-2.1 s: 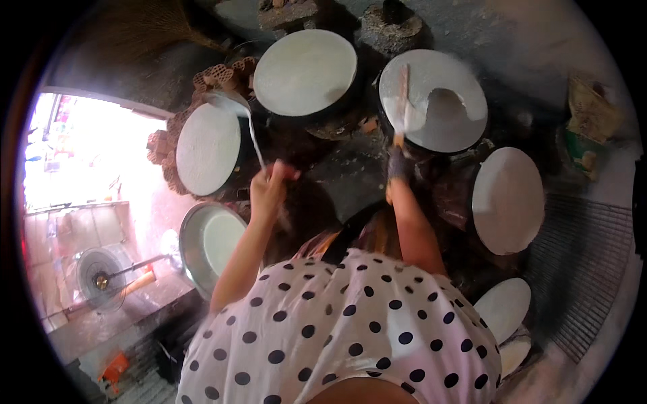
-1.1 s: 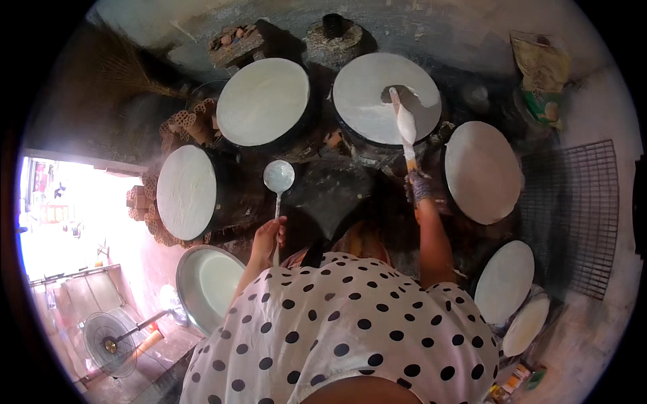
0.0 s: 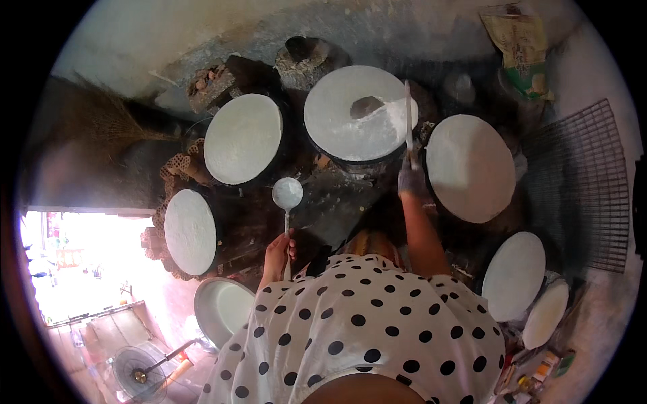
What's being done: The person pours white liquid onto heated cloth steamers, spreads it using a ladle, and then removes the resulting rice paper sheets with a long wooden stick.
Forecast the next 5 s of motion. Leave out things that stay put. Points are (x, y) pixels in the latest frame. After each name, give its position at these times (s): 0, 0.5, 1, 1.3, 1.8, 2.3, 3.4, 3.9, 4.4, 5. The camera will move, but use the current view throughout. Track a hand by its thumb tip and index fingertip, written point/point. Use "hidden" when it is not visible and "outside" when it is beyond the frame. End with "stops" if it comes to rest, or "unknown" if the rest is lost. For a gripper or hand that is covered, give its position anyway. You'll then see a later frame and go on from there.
metal ladle: (287, 219) (292, 219) (309, 195) (325, 141) (307, 150) (282, 246) (231, 262) (217, 267) (210, 265) (198, 262)
long flat wooden stick: (409, 126) (375, 125) (376, 128) (399, 144) (353, 152) (339, 146) (295, 82) (268, 75) (235, 82) (302, 110)
round white rice paper sheet: (243, 138) (243, 138) (243, 138) (243, 138) (243, 138) (243, 138) (243, 138) (251, 136) (226, 142) (253, 152)
left hand: (285, 234)/(293, 230) (291, 234)/(299, 231) (306, 205)/(315, 205) (329, 151)/(334, 160) (305, 160)/(317, 154) (272, 262)/(283, 252) (233, 277)/(238, 268) (220, 282)/(225, 272) (213, 280)/(217, 269) (202, 275)/(206, 263)
right hand: (403, 156)/(408, 154) (396, 142)/(397, 141) (394, 154)/(396, 146) (398, 182)/(403, 174) (368, 168)/(371, 162) (367, 167)/(372, 158) (290, 106)/(303, 105) (282, 98)/(299, 95) (248, 105)/(266, 95) (296, 139)/(305, 139)

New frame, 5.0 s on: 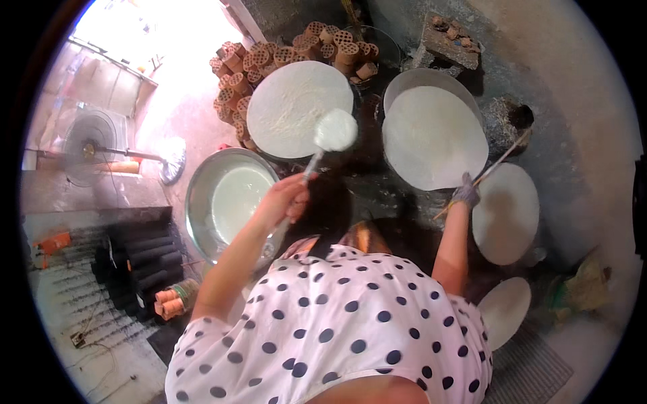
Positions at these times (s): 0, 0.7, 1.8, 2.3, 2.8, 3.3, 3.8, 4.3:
metal ladle: (312, 168) (399, 313) (357, 369) (243, 271) (253, 234) (235, 233) (180, 234) (217, 218)
long flat wooden stick: (493, 167) outside outside (355, 280) (266, 243) (256, 246) (214, 226) (264, 224)
round white rice paper sheet: (435, 137) outside outside stops
left hand: (305, 185)/(317, 177) (383, 310)/(390, 312) (335, 373)/(346, 372) (241, 288)/(247, 278) (254, 241)/(257, 242) (236, 239)/(240, 234) (181, 240)/(187, 236) (218, 234)/(227, 226)
right hand: (467, 174)/(468, 180) outside outside (351, 314)/(351, 310) (284, 254)/(288, 247) (268, 269)/(268, 256) (244, 258)/(245, 245) (295, 263)/(293, 247)

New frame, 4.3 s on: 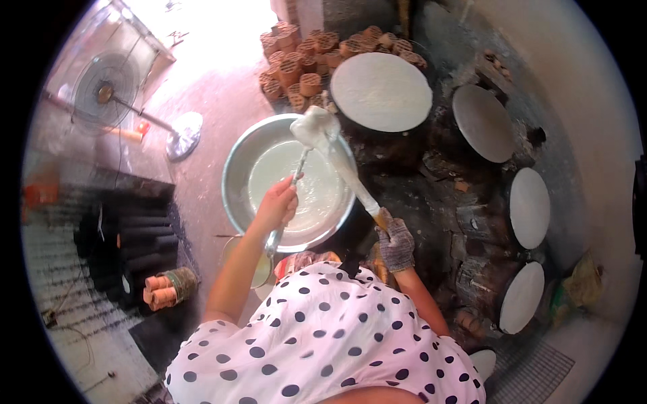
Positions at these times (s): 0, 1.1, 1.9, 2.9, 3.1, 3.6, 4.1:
metal ladle: (301, 165) (491, 123) (455, 97) (451, 127) (450, 130) (446, 135) (444, 141)
long flat wooden stick: (353, 182) (511, 163) (492, 138) (484, 117) (483, 121) (492, 120) (479, 122)
left hand: (299, 183)/(310, 176) (490, 129)/(490, 132) (455, 101)/(455, 99) (448, 138)/(450, 136) (447, 142)/(451, 140) (444, 148)/(447, 145) (442, 152)/(444, 148)
right hand: (380, 227)/(385, 208) (499, 184)/(505, 182) (483, 156)/(485, 162) (486, 139)/(488, 137) (491, 140)/(491, 140) (498, 138)/(499, 135) (491, 139)/(492, 134)

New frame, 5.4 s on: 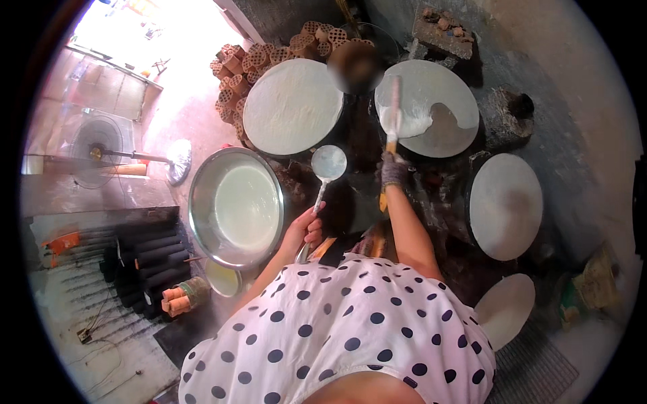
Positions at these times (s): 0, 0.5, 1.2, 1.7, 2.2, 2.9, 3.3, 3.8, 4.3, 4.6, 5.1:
metal ladle: (320, 195) (286, 212) (328, 190) (356, 179) (348, 182) (396, 132) (383, 127) (351, 194) (407, 266) (438, 282) (450, 288)
long flat wooden stick: (393, 126) (398, 138) (455, 140) (456, 121) (463, 139) (439, 142) (428, 131) (377, 145) (461, 332) (508, 345) (525, 326)
left hand: (314, 214)/(324, 205) (280, 229)/(290, 220) (319, 206)/(331, 199) (344, 193)/(357, 187) (337, 198)/(350, 191) (396, 139)/(401, 137) (380, 136)/(391, 133) (335, 208)/(346, 202) (383, 274)/(394, 271) (417, 297)/(426, 290) (439, 295)/(444, 291)
right hand: (388, 153)/(385, 158) (390, 159)/(386, 169) (450, 161)/(444, 168) (454, 146)/(449, 154) (449, 159)/(452, 157) (431, 175)/(439, 169) (432, 167)/(437, 156) (395, 183)/(399, 179) (438, 335)/(439, 338) (490, 345)/(484, 352) (505, 331)/(499, 332)

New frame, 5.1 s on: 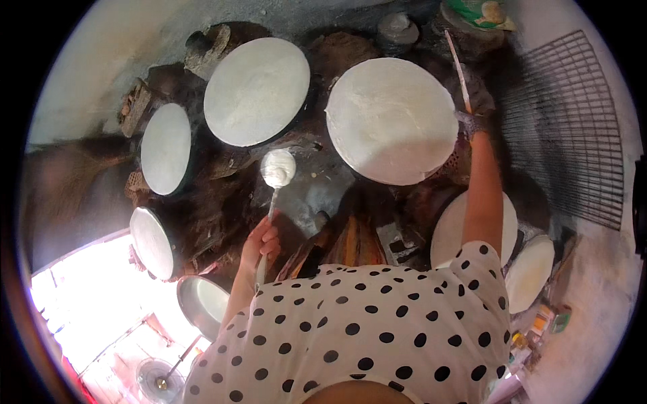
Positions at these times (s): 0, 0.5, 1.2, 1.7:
metal ladle: (273, 204) (249, 211) (219, 217) (294, 218)
long flat wooden stick: (461, 79) (446, 60) (501, 83) (617, 258)
round white rice paper sheet: (391, 120) (383, 118) (399, 121) (539, 313)
left hand: (267, 222)/(276, 211) (246, 229)/(253, 217) (220, 242)/(226, 223) (283, 231)/(295, 224)
right hand: (452, 110)/(457, 116) (445, 106)/(451, 107) (480, 120)/(479, 126) (586, 280)/(586, 276)

